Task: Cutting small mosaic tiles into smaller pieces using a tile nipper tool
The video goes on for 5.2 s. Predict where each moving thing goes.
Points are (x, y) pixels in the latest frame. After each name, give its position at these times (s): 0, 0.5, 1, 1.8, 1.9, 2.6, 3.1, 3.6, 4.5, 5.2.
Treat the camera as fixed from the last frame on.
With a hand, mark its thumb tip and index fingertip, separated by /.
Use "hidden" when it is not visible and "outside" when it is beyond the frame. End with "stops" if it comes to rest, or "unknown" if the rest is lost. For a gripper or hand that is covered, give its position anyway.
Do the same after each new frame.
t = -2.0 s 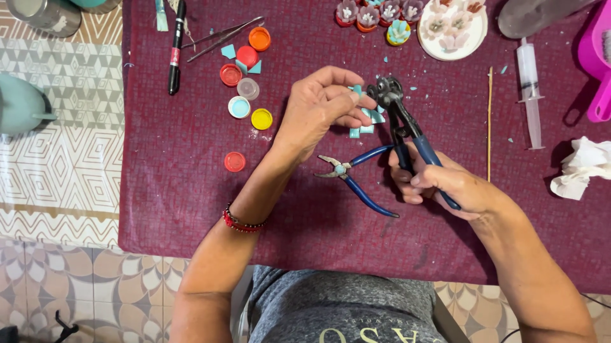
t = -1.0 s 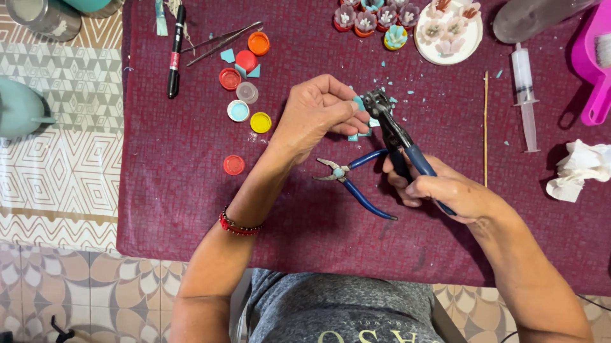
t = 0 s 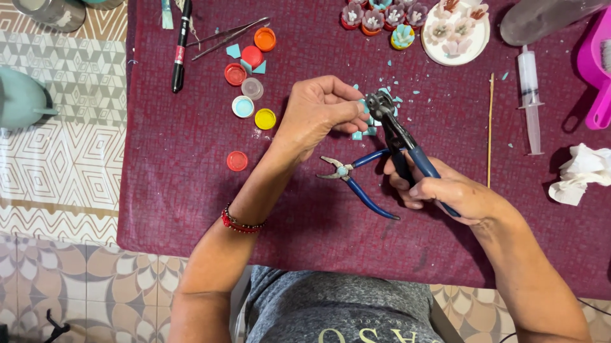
black wheeled tile nippers with blue handles: (400, 140) (399, 140) (398, 141) (398, 140) (397, 141) (404, 136) (399, 138) (398, 141) (411, 130) (408, 130)
small turquoise mosaic tile piece: (364, 105) (363, 105) (362, 105) (362, 106) (362, 106) (363, 102) (363, 105) (362, 107) (359, 90) (358, 90)
left hand: (363, 110)/(362, 99) (365, 108)/(361, 101) (363, 110)/(360, 102) (362, 110)/(360, 103) (362, 111)/(360, 103) (364, 111)/(362, 99) (362, 115)/(363, 99) (362, 117)/(362, 101) (361, 97)/(360, 82) (362, 96)/(361, 81)
right hand: (409, 198)/(405, 183) (413, 195)/(385, 176) (408, 193)/(388, 179) (411, 195)/(382, 178) (411, 194)/(385, 178) (417, 188)/(390, 171) (410, 194)/(392, 177) (404, 194)/(409, 185) (415, 184)/(398, 164) (412, 185)/(395, 167)

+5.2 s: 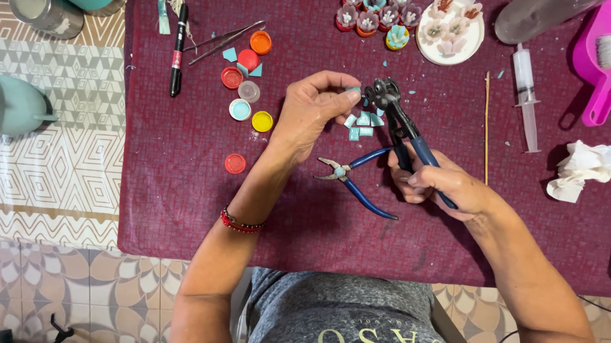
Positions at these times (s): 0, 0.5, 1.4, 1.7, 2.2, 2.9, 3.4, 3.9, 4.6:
black wheeled tile nippers with blue handles: (404, 130) (403, 131) (397, 137) (396, 138) (398, 138) (397, 139) (397, 140) stops
small turquoise mosaic tile piece: (354, 91) (362, 98) stops
left hand: (358, 97)/(357, 82) (367, 104)/(360, 76) (362, 104)/(361, 90) (363, 104)/(362, 91) (361, 104)/(360, 92) (359, 105)/(361, 96) stops
right hand: (409, 185)/(392, 167) (408, 185)/(392, 168) (410, 196)/(412, 186) (410, 197)/(417, 187) (405, 191)/(402, 184) (411, 195)/(374, 171) (412, 197)/(379, 175) (413, 200)/(391, 180) (409, 200)/(381, 178)

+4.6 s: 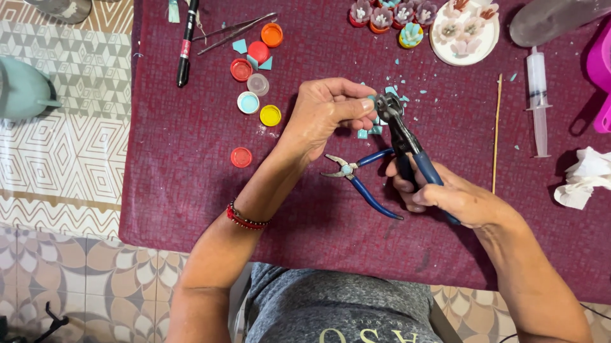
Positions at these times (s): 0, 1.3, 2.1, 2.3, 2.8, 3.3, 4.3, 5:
right hand: (417, 200)/(388, 177) (422, 199)/(403, 180) (418, 199)/(390, 176) (417, 202)/(392, 178) (407, 200)/(424, 189) (418, 200)/(388, 175) (407, 201)/(426, 189) (405, 191)/(417, 184)

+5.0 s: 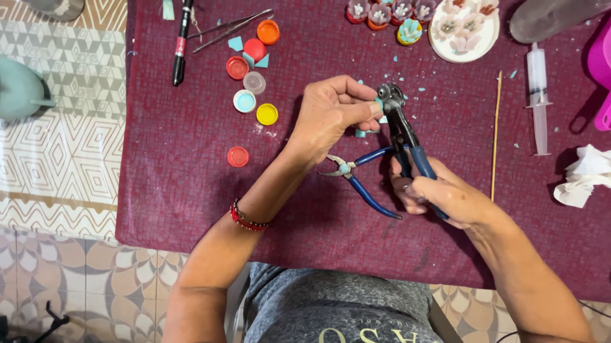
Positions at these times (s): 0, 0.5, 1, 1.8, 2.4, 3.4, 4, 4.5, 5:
black wheeled tile nippers with blue handles: (406, 136) (426, 124) (420, 124) (412, 135) (409, 135) (408, 135) (464, 108) (468, 118) (463, 113)
small turquoise mosaic tile piece: (379, 104) (375, 92) (380, 89) (374, 97) (373, 98) (372, 99) (370, 83) (358, 68) (349, 67)
left hand: (378, 108)/(376, 96) (370, 89)/(376, 81) (376, 91)/(373, 85) (369, 101)/(367, 96) (364, 104)/(367, 99) (364, 105)/(366, 100) (366, 87)/(371, 76) (356, 70)/(352, 66) (354, 72)/(348, 59)
right hand: (404, 190)/(416, 183) (429, 187)/(410, 161) (427, 189)/(407, 161) (423, 200)/(395, 166) (417, 200)/(396, 173) (411, 193)/(426, 186) (457, 158)/(471, 116) (448, 167)/(501, 98) (391, 184)/(409, 136)

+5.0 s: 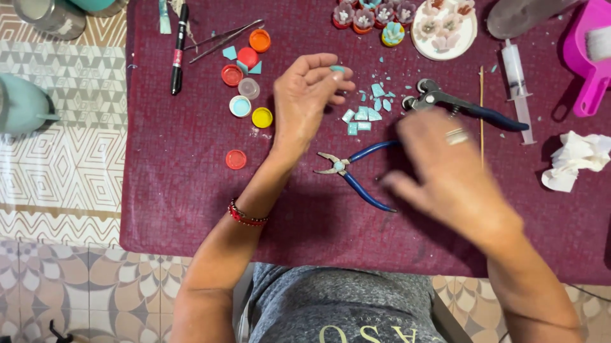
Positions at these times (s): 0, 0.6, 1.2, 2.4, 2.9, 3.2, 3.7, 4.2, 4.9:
small blue-handled pliers: (354, 171) (382, 145) (408, 108) (408, 116) (408, 115) (408, 116) (412, 108) (406, 114) (356, 166)
small turquoise mosaic tile piece: (337, 69) (340, 72) (364, 86) (367, 102) (369, 99) (369, 99) (363, 97) (364, 98) (348, 79)
left hand: (342, 73)/(336, 61) (345, 77)/(339, 48) (361, 91)/(369, 78) (366, 105)/(370, 99) (365, 102)/(372, 97) (364, 101)/(372, 97) (359, 92)/(364, 89) (361, 93)/(365, 90) (345, 82)/(341, 79)
right hand: (384, 177)/(397, 130) (393, 165)/(401, 140) (421, 126)/(415, 96) (422, 120)/(407, 106) (424, 125)/(409, 97) (421, 121)/(409, 103) (431, 123)/(415, 91) (425, 131)/(409, 94) (345, 191)/(371, 136)

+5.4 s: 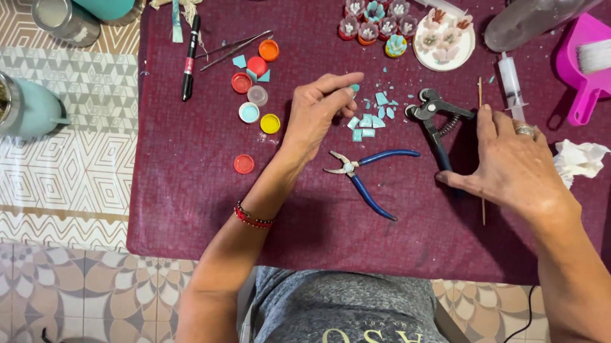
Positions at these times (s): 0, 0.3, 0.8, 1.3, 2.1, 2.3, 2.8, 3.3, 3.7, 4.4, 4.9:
black wheeled tile nippers with blue handles: (451, 124) (452, 127) (414, 109) (397, 128) stops
small turquoise mosaic tile piece: (354, 89) (352, 87) (358, 87) (364, 96) (361, 95) (361, 94) (361, 96) stops
left hand: (352, 91)/(361, 76) (357, 92)/(355, 81) (360, 93)/(359, 81) (367, 103)/(364, 91) (362, 102)/(360, 93) (362, 102)/(361, 93) (362, 102)/(361, 93) stops
right hand: (439, 177)/(485, 103) (454, 168)/(491, 108) (420, 154)/(401, 147) (403, 177)/(386, 163) (400, 180)/(411, 172) (395, 178)/(410, 173) (399, 176)/(390, 170) (406, 180)/(384, 169) (404, 172)/(390, 167) (408, 179)/(381, 166) (409, 178)/(386, 167)

